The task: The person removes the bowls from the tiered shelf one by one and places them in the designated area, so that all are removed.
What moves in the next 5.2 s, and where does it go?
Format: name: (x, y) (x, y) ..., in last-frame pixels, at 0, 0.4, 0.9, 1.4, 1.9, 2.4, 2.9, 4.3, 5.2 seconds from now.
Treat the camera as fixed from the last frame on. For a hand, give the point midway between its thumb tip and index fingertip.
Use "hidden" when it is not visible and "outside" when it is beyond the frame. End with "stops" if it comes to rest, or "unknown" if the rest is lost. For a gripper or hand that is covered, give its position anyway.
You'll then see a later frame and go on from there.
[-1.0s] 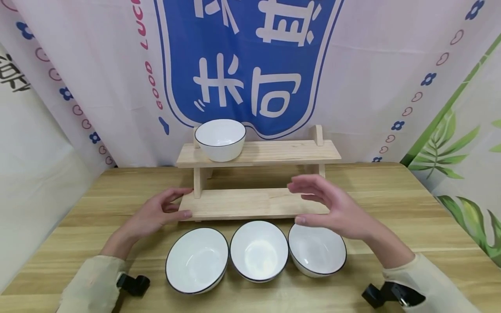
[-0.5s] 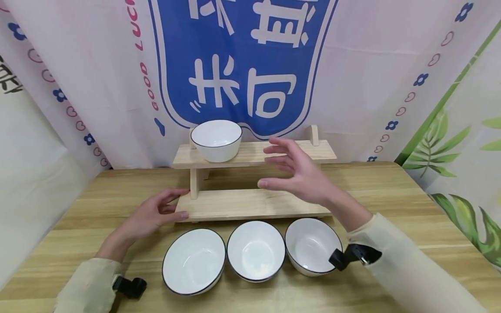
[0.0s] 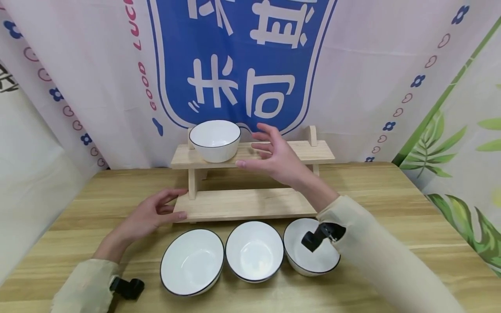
white bowl with dark rim: (215, 141) (215, 141) (215, 141) (215, 141) (214, 141) (214, 141) (219, 141) (268, 161) (316, 183)
right hand: (241, 141) (231, 137) (220, 135) (216, 135) (214, 133) (213, 134) (217, 135) (264, 157) (310, 180)

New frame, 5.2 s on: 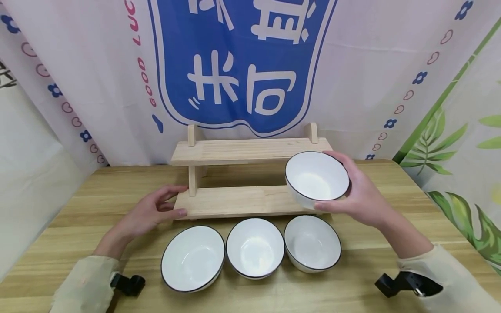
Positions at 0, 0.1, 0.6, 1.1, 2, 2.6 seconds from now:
white bowl with dark rim: (317, 181) (322, 184) (348, 200) (366, 219) (368, 238) (367, 240)
right hand: (310, 178) (315, 182) (343, 199) (361, 216) (364, 233) (364, 237)

